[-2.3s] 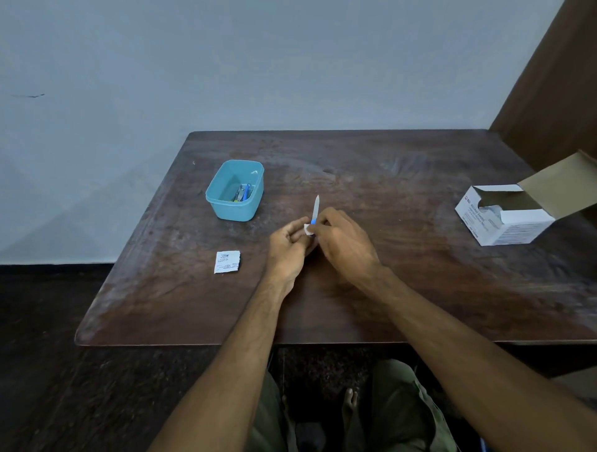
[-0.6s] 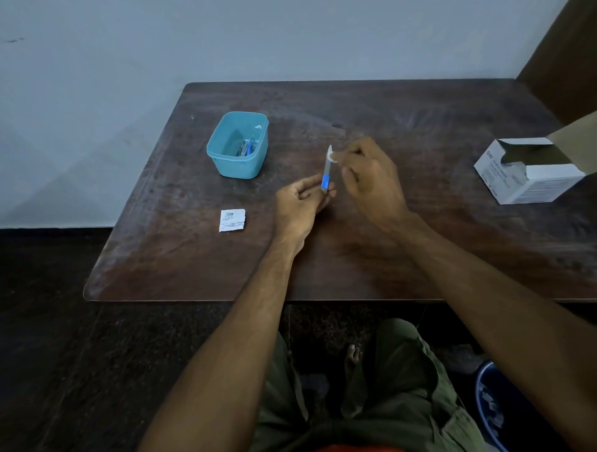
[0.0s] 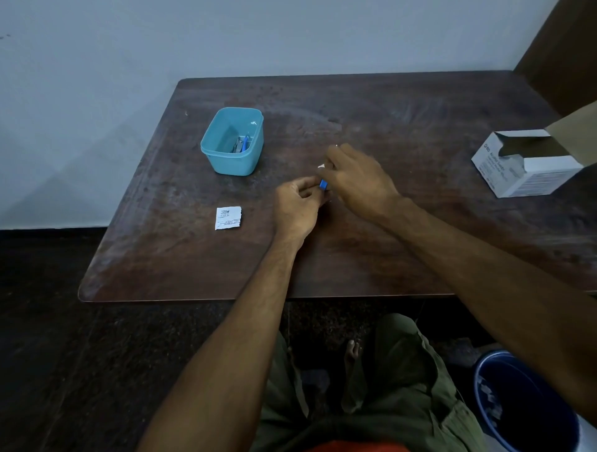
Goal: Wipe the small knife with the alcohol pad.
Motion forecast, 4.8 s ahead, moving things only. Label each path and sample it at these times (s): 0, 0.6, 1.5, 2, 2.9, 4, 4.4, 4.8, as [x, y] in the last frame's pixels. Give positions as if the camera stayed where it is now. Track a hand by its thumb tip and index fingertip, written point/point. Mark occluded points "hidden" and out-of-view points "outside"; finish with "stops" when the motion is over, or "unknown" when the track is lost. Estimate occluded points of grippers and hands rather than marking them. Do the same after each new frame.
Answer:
small knife with blue handle: [324, 184] [330, 174] [321, 169] [323, 166] [323, 171] [335, 176] [320, 166] [312, 178]
white alcohol pad: [321, 167] [337, 148] [322, 164] [318, 176] [322, 158] [337, 152] [344, 148] [308, 171]
left hand: [327, 191]/[328, 181] [325, 190]/[328, 180] [318, 187]/[322, 175] [320, 187]/[323, 176] [319, 187]/[322, 175] [333, 189]/[330, 179] [310, 183]/[317, 183] [307, 182]/[317, 182]
right hand: [342, 185]/[338, 178] [354, 150]/[346, 147] [334, 171]/[323, 162] [329, 181]/[319, 173] [333, 166]/[334, 160] [335, 153]/[339, 157] [346, 146]/[341, 147] [318, 174]/[319, 174]

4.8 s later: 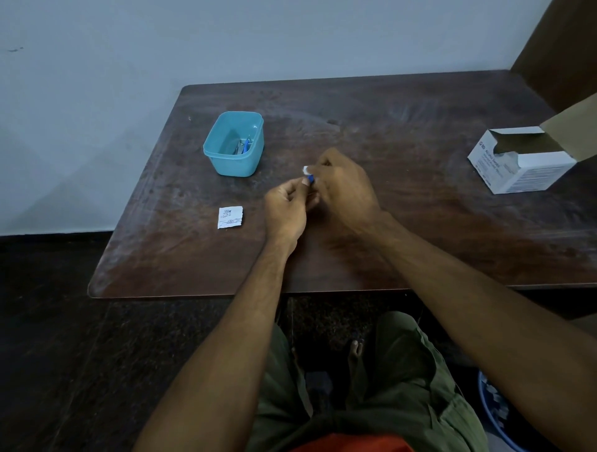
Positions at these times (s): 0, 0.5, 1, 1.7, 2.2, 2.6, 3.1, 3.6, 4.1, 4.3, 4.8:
small knife with blue handle: [311, 178] [311, 162] [302, 158] [308, 168] [307, 165] [305, 162] [304, 162] [310, 164] [308, 163] [309, 164] [313, 164]
white alcohol pad: [306, 171] [302, 169] [292, 173] [307, 156] [315, 142] [304, 155] [301, 162] [311, 158] [305, 161] [305, 170] [307, 169]
left hand: [305, 182]/[315, 182] [298, 178]/[308, 175] [298, 178]/[306, 180] [303, 179]/[308, 181] [301, 177]/[307, 179] [297, 176]/[304, 176] [302, 179]/[308, 180] [304, 178]/[312, 181] [303, 180]/[312, 183] [304, 180]/[313, 183] [307, 185]/[317, 186]
right hand: [316, 173]/[317, 174] [302, 169]/[304, 171] [300, 177]/[297, 176] [327, 163]/[318, 159] [329, 145]/[320, 141] [315, 157]/[306, 156] [314, 168]/[304, 164] [321, 163]/[311, 159] [314, 166]/[306, 166] [315, 174]/[306, 168] [320, 172]/[310, 171]

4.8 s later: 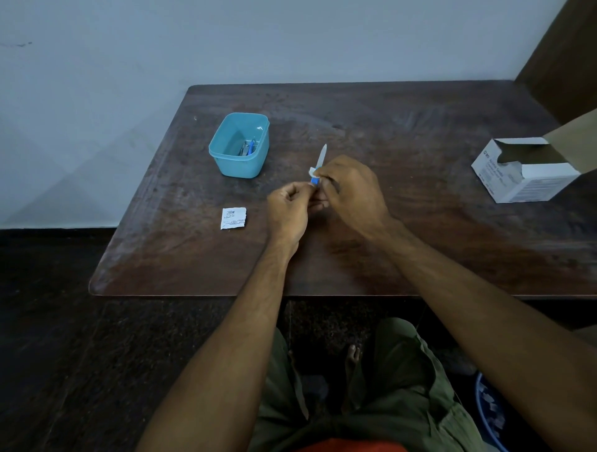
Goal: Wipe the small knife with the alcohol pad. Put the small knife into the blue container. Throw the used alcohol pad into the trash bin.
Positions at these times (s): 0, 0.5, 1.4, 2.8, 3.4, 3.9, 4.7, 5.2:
white alcohol pad: [312, 172] [312, 178] [307, 154] [292, 190] [276, 202] [268, 207] hidden hidden
printed square pad wrapper: [233, 218] [233, 218] [233, 218] [236, 219] [243, 213] [264, 220] [285, 217] [312, 231]
left hand: [311, 188]/[321, 189] [313, 187]/[322, 189] [231, 135]/[228, 142] [235, 211]/[222, 201] [242, 204]/[236, 204] [263, 198]/[268, 201] [284, 218]/[285, 206] [302, 227]/[307, 221]
right hand: [325, 176]/[315, 174] [323, 185]/[312, 177] [309, 156]/[305, 152] [293, 191]/[291, 186] [278, 205]/[276, 200] [271, 210]/[268, 209] [290, 212]/[297, 200] [316, 227]/[312, 222]

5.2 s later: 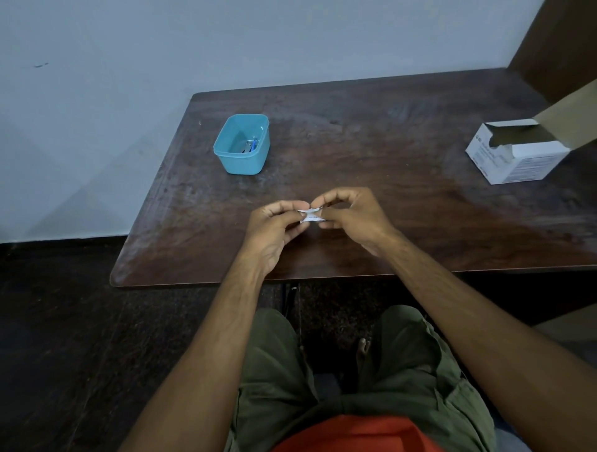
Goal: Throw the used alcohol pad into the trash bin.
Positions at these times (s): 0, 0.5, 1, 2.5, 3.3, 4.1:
printed square pad wrapper: [312, 214] [326, 218] [330, 213] [359, 208] outside hidden
left hand: [303, 215]/[308, 208] [322, 214]/[320, 208] [330, 212]/[326, 200] [346, 208]/[360, 207] outside outside
right hand: [317, 213]/[313, 208] [334, 213]/[326, 210] [335, 209]/[334, 207] [362, 212]/[357, 203] outside outside

